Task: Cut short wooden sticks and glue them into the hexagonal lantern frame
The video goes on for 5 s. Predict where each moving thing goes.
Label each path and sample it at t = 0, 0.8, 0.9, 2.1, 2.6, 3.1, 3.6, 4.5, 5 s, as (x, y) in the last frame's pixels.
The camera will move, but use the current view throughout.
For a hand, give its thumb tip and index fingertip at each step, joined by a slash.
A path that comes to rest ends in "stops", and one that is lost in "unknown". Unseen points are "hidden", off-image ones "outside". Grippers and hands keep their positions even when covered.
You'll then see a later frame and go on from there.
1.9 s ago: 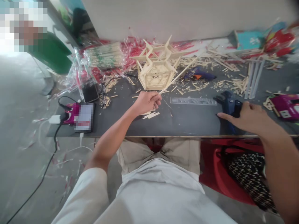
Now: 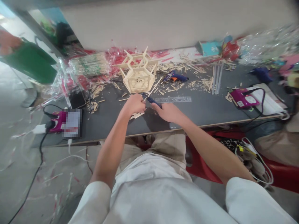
blue cutting pliers: (156, 104) (157, 102) (157, 102) (155, 104) (186, 105) (208, 103) (206, 104) stops
thin wooden stick: hidden (156, 88) (156, 88) (158, 82) (170, 88) (170, 88) (170, 87) (148, 82) (143, 86)
short wooden stick piece: hidden hidden hidden (145, 100) hidden hidden hidden (140, 94) (142, 95)
right hand: (151, 104)/(159, 117) (153, 102)/(160, 115) (153, 102)/(160, 115) (150, 104)/(158, 115) (182, 108)/(189, 107) (204, 105)/(214, 100) (167, 90)/(172, 91) (144, 93)/(145, 95) (142, 95)/(144, 98)

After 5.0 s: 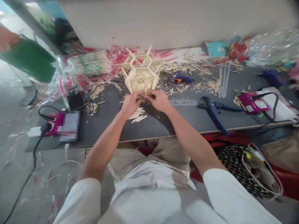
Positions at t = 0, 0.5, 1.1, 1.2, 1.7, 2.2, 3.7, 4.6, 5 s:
thin wooden stick: (146, 88) (144, 89) (147, 90) (147, 90) (146, 91) (151, 89) (151, 87) (154, 89) (156, 89)
left hand: (142, 100)/(144, 97) (143, 101)/(143, 91) (145, 103)/(144, 92) (145, 103)/(145, 93) (145, 103)/(143, 97) (147, 100)/(145, 101) (147, 99)/(147, 105) stops
right hand: (144, 97)/(146, 101) (143, 99)/(146, 101) (144, 98)/(148, 101) (144, 99)/(148, 101) (143, 100)/(147, 102) (145, 96)/(151, 99) (145, 96)/(151, 99) (181, 104)/(183, 101) (208, 115)/(216, 103)

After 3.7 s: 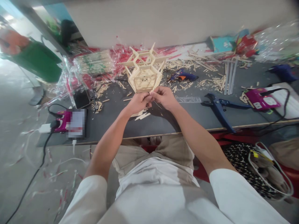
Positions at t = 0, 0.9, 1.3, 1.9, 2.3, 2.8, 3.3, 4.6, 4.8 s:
blue cutting pliers: (218, 106) (218, 106) (221, 108) (181, 106) (167, 100) (162, 102) (159, 101) (161, 102) (162, 102)
thin wooden stick: (155, 84) (158, 86) (160, 87) (158, 86) (157, 89) (156, 90) (156, 89) stops
left hand: (151, 97)/(151, 103) (149, 99)/(150, 104) (150, 99)/(151, 104) (145, 98)/(146, 104) (143, 100)/(144, 103) (144, 101)/(143, 105) (145, 102)/(145, 104) (143, 101)/(143, 102) (144, 100)/(144, 100)
right hand: (148, 93)/(154, 96) (185, 101)/(187, 99) (212, 113)/(222, 100) (176, 113)/(180, 113) (158, 106)/(164, 110) (154, 104)/(163, 113) (154, 103)/(163, 114) (155, 101)/(163, 111) (155, 99)/(163, 111)

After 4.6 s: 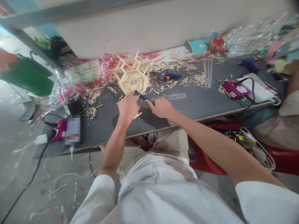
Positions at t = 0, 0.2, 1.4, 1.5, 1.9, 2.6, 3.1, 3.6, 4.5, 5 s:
blue cutting pliers: (148, 100) (149, 100) (145, 100) (146, 100) (164, 100) (192, 102) (191, 104) stops
thin wooden stick: (145, 90) (146, 89) hidden hidden hidden hidden (164, 88) (139, 97) (138, 98) (141, 93)
left hand: (134, 102)/(135, 103) (135, 102)/(135, 102) (130, 104)/(131, 107) (130, 103)/(131, 106) (131, 103)/(132, 106) (131, 100)/(133, 100) (132, 99)/(133, 99) (137, 100)/(139, 101) (138, 101)/(137, 104) (139, 99)/(139, 102)
right hand: (144, 101)/(154, 110) (145, 100)/(154, 110) (146, 103)/(155, 110) (146, 102)/(155, 111) (167, 104)/(175, 109) (186, 99)/(191, 94) (168, 86)/(166, 87) (139, 95)/(138, 94) (138, 99)/(138, 100) (136, 96)/(141, 98)

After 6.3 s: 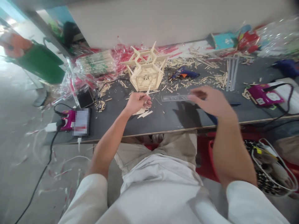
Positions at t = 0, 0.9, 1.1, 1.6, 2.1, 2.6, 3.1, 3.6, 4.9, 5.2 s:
blue cutting pliers: (215, 109) (211, 98) (189, 102) (167, 102) (164, 104) (164, 103) (162, 101) (178, 95) (220, 96) (220, 95)
thin wooden stick: (149, 90) (149, 93) (149, 93) (150, 99) (150, 100) (152, 97) (151, 97) hidden hidden hidden
thin wooden stick: (133, 97) (133, 97) (133, 97) (133, 97) (133, 97) (133, 97) (133, 97) (133, 97) (133, 97) (147, 94)
short wooden stick piece: (147, 94) (148, 95) (148, 96) (149, 103) (147, 104) (149, 101) (149, 101) hidden hidden hidden
left hand: (150, 98)/(150, 101) (149, 98)/(150, 102) (150, 99)/(150, 102) (150, 104)/(150, 107) (149, 105)/(150, 108) (150, 105)/(150, 109) (151, 104)/(151, 108) (141, 97)/(142, 101) (133, 98)/(135, 99) (133, 98)/(135, 100)
right hand: (188, 98)/(189, 94) (211, 106)/(216, 100) (189, 110)/(189, 108) (166, 109)/(168, 110) (159, 106)/(169, 114) (159, 105)/(169, 114) (160, 105)/(169, 114) (178, 99)/(183, 107) (216, 103)/(232, 98) (216, 103)/(231, 98)

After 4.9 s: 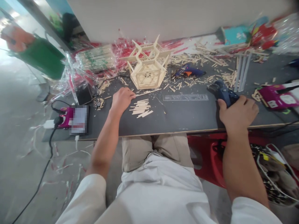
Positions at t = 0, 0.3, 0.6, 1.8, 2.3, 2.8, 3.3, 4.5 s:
thin wooden stick: (147, 93) (148, 92) (156, 82) (149, 75) (149, 72) (149, 72) (155, 67) (157, 64)
left hand: (133, 96)/(135, 97) (133, 96)/(135, 98) (140, 91)/(141, 95) (148, 94)/(148, 96) (151, 95)/(147, 96) (150, 95)/(146, 97) (152, 89)/(153, 96) (153, 89)/(150, 96)
right hand: (222, 103)/(240, 99) (222, 104)/(239, 99) (205, 96)/(221, 87) (146, 89)/(148, 90) (146, 92)/(149, 93) (146, 93)/(149, 93) (145, 87)/(152, 89) (144, 87)/(152, 90)

